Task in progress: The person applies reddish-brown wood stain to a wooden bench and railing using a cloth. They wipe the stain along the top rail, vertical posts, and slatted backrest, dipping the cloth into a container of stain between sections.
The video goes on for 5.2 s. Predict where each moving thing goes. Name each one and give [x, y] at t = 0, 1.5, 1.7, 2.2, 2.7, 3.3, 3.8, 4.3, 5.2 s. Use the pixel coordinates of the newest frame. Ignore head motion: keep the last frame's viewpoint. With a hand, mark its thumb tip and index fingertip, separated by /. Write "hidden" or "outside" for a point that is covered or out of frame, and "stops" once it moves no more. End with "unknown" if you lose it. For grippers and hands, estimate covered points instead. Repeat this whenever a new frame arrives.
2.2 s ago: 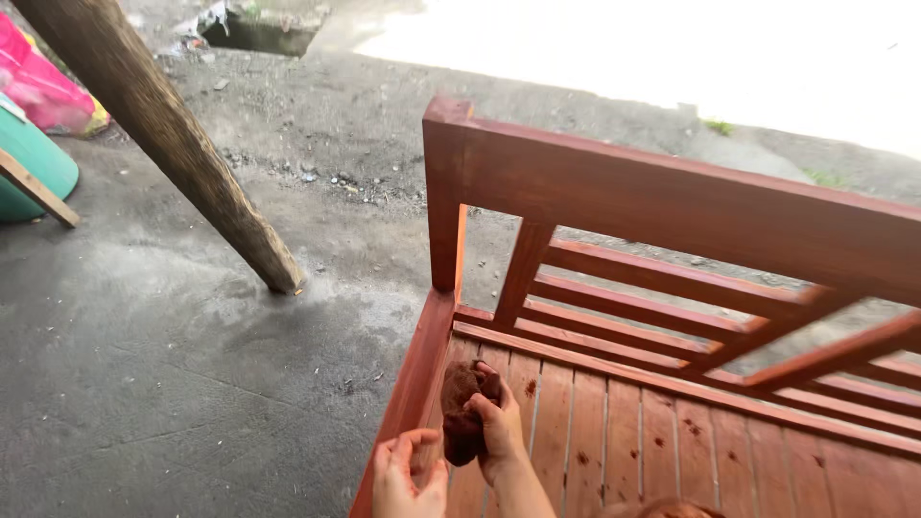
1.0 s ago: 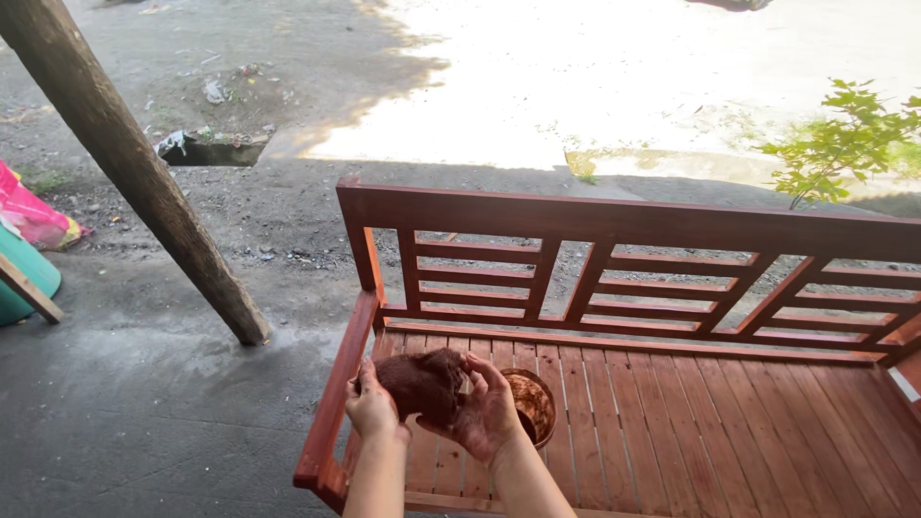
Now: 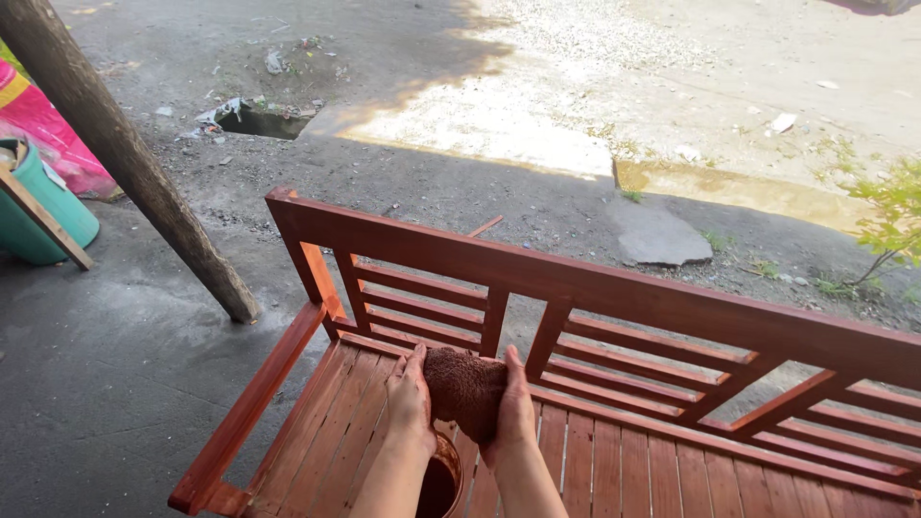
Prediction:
dark brown stain-soaked cloth: [465, 388] [525, 419] [564, 440] [664, 406] [520, 384] [772, 452] [572, 356] [576, 363] [519, 441]
left hand: [418, 347]/[416, 346] [532, 439]/[542, 396] [534, 430]/[533, 388] [475, 460]/[481, 438] [435, 414]/[429, 405] [499, 429]/[500, 423] [470, 434]/[471, 421] [493, 421]/[492, 402] [470, 426]/[470, 410]
right hand: [512, 352]/[480, 360] [543, 408]/[525, 404] [590, 428]/[585, 420] [674, 393]/[697, 418] [506, 385]/[535, 376] [770, 439]/[820, 464] [550, 370]/[550, 363] [551, 372]/[554, 369] [513, 437]/[539, 430]

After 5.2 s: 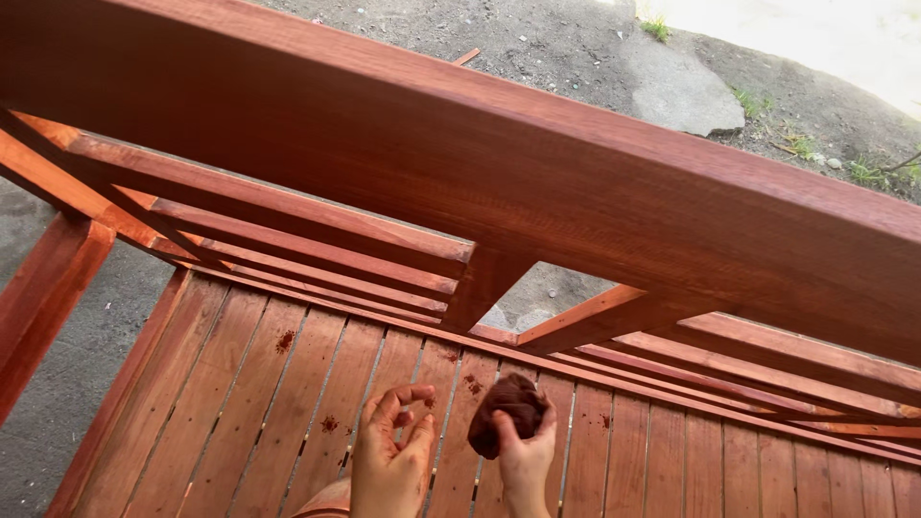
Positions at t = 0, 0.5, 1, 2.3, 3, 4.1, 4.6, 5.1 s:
dark brown stain-soaked cloth: [507, 411] [505, 336] [494, 352] [515, 359] [544, 328] [495, 385] [527, 315] [550, 292]
left hand: [430, 421]/[430, 394] [418, 427]/[420, 399] [446, 422]/[451, 396] [415, 423]/[423, 402] [430, 420]/[435, 397] [481, 398]/[478, 385] [557, 328]/[543, 337] [550, 325]/[537, 279]
right hand: [498, 409]/[535, 391] [477, 348]/[505, 313] [484, 377]/[483, 347] [502, 372]/[535, 345] [534, 339]/[561, 296] [527, 389]/[500, 377] [553, 399]/[547, 389] [546, 431]/[541, 422]

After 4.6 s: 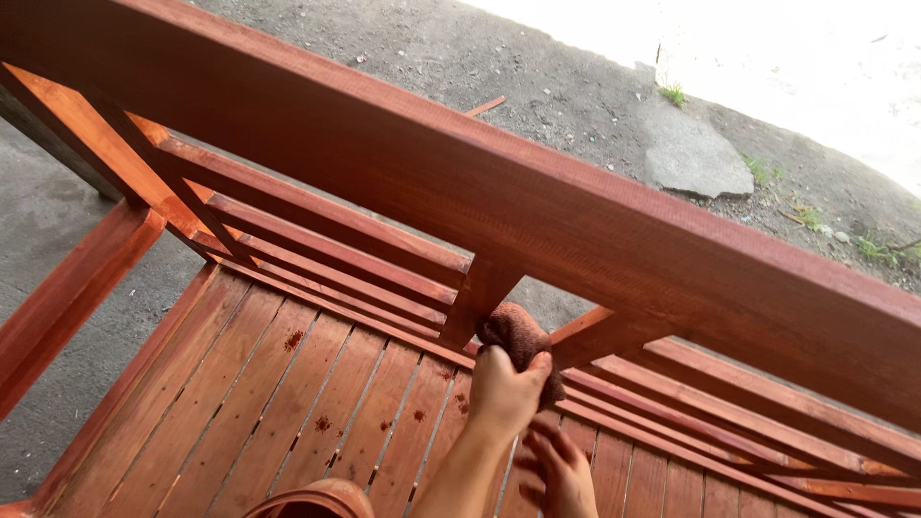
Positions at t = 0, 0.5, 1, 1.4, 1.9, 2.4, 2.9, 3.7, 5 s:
dark brown stain-soaked cloth: [520, 345] [542, 325] [508, 343] [518, 413] [486, 435] [500, 300] [459, 371] [259, 207] [338, 265]
left hand: [546, 360]/[533, 368] [539, 356]/[531, 311] [495, 366]/[494, 335] [532, 437]/[509, 387] [459, 391]/[422, 371] [371, 357]/[348, 332] [329, 371]/[313, 339] [213, 325]/[202, 302] [229, 333]/[219, 311]
right hand: [538, 432]/[533, 423] [530, 467]/[526, 458] [542, 471]/[537, 461] [523, 458]/[518, 445] [494, 428]/[482, 394] [438, 313]/[457, 293] [449, 385]/[434, 370] [203, 214]/[196, 201] [298, 278]/[286, 259]

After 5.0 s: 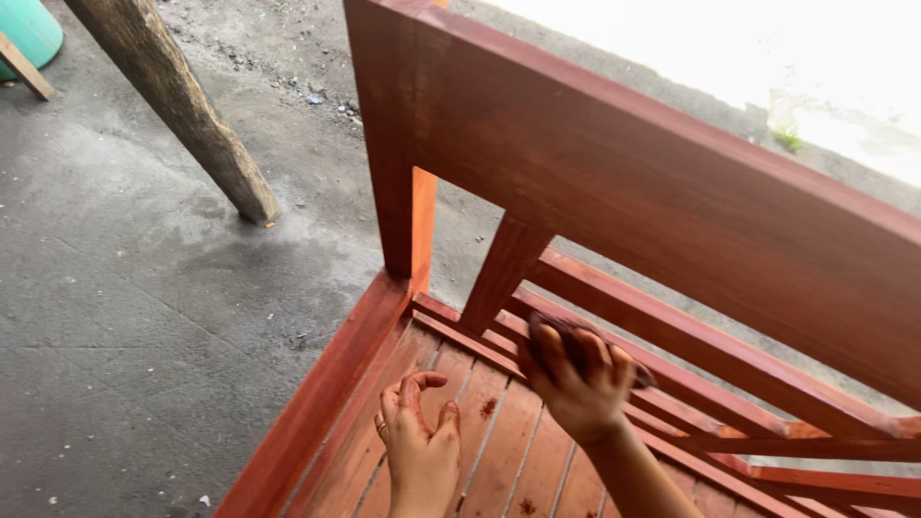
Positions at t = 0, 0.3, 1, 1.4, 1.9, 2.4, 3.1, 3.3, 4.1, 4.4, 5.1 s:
dark brown stain-soaked cloth: [580, 353] [527, 324] [747, 452] [563, 372] [602, 395] [657, 446] [549, 382] [675, 450] outside outside [630, 479]
left hand: [452, 409]/[440, 384] [449, 396]/[438, 370] [516, 433]/[509, 410] [461, 437]/[454, 414] [481, 426]/[474, 406] [512, 438]/[506, 418] [434, 449]/[428, 427] [472, 460]/[466, 439] outside outside outside/[653, 516]
right hand: [526, 357]/[524, 340] [477, 339]/[466, 317] [696, 473]/[678, 448] [522, 401]/[509, 381] [573, 429]/[561, 404] [634, 493]/[615, 468] [534, 407]/[522, 387] [649, 478]/[635, 457] outside outside [645, 466]/[646, 469]

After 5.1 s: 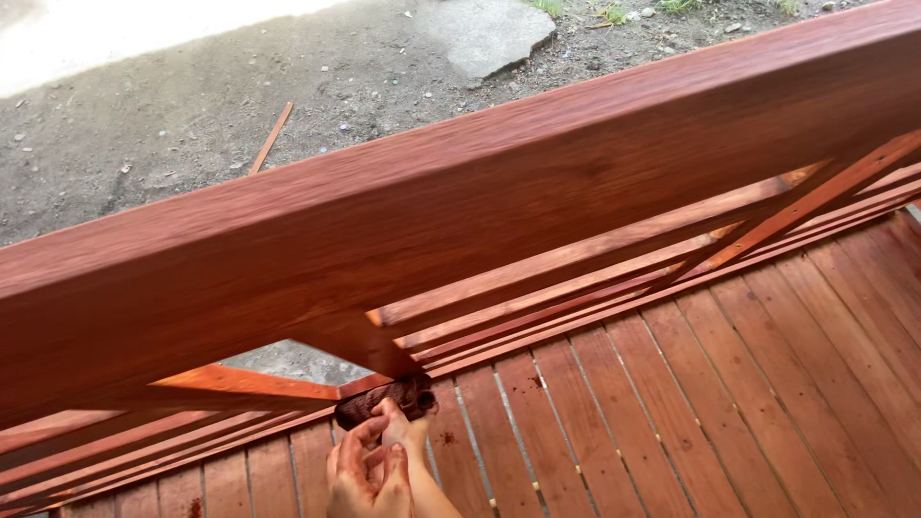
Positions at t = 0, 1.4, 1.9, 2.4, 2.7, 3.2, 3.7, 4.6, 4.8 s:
dark brown stain-soaked cloth: [386, 401] [607, 317] [790, 255] [814, 262] [888, 298] [896, 206] [866, 315] [870, 215] [844, 257]
left hand: [395, 450]/[381, 430] [657, 397]/[646, 377] [773, 348]/[761, 330] [793, 340]/[770, 321] [814, 308]/[802, 307] [871, 342]/[853, 328] [850, 334]/[844, 320] [870, 341]/[862, 325] [846, 352]/[836, 333]
right hand: [384, 383]/[402, 378] [617, 312]/[619, 295] [804, 246]/[792, 241] [827, 259]/[829, 249] [916, 294]/[891, 273] [897, 209]/[899, 164] [897, 331]/[870, 303] [880, 220]/[873, 189] [865, 264]/[856, 241]

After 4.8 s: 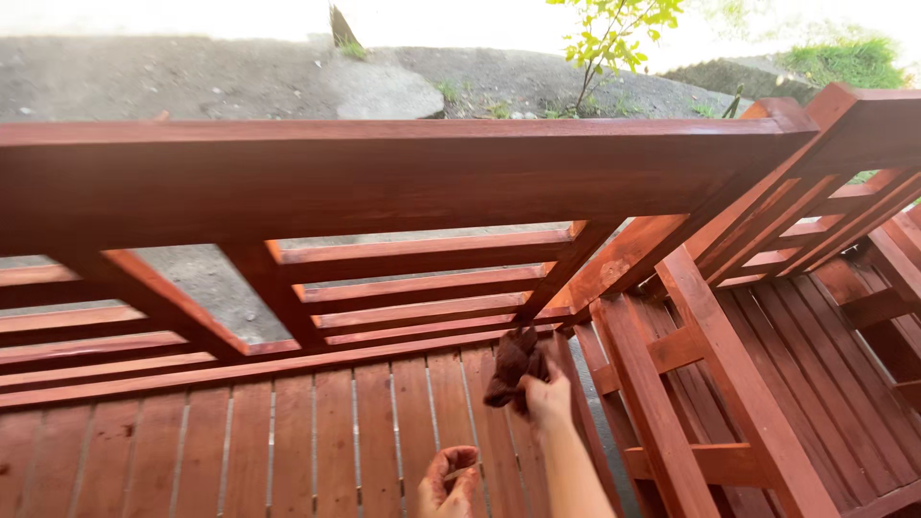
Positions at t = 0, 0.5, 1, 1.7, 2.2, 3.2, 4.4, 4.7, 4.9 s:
dark brown stain-soaked cloth: [515, 368] outside outside outside outside outside [505, 336] [549, 315] [468, 319]
left hand: [472, 458]/[473, 438] outside/[336, 461] unknown
right hand: [522, 378]/[534, 356] outside/[414, 494] outside outside outside unknown

